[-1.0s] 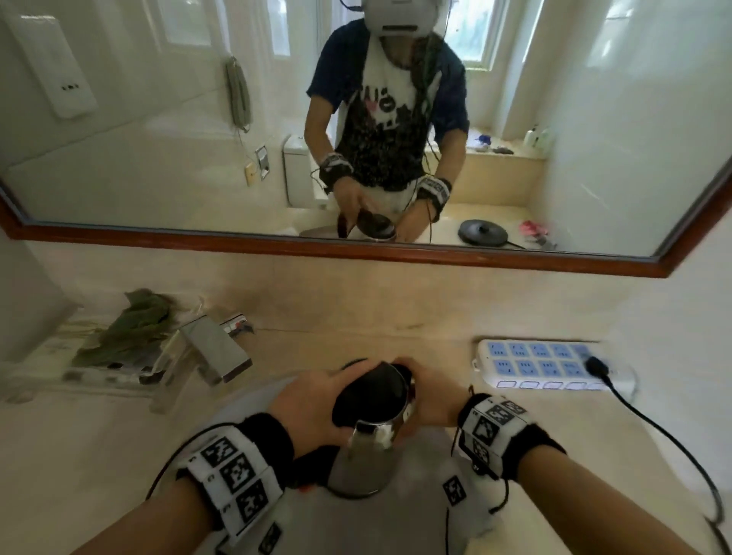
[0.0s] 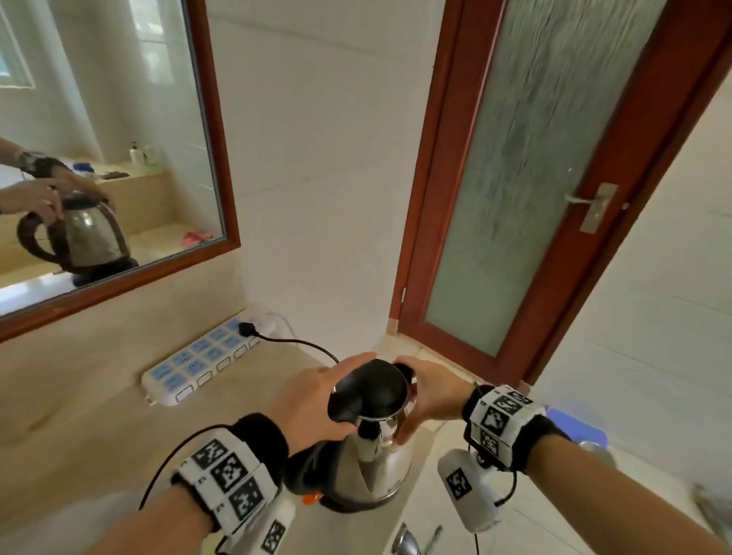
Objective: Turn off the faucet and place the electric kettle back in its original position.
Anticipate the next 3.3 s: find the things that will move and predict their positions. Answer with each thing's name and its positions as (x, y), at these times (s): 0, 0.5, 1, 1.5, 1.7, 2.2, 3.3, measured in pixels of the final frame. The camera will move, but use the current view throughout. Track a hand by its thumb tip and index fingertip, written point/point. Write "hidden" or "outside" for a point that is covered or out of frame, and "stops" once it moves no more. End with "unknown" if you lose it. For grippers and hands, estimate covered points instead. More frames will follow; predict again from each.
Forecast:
stainless steel electric kettle with black handle: (366, 441) (346, 430) (347, 433) (353, 440) (353, 443) (354, 452) (363, 452)
left hand: (362, 415)/(376, 338) (334, 404)/(344, 332) (338, 413)/(345, 339) (352, 422)/(342, 353) (347, 391)/(333, 355) (372, 385)/(352, 370) (368, 430)/(377, 376)
right hand: (391, 441)/(384, 382) (367, 426)/(363, 372) (371, 438)/(365, 376) (383, 444)/(370, 377) (371, 448)/(374, 369) (351, 484)/(373, 379) (405, 550)/(394, 488)

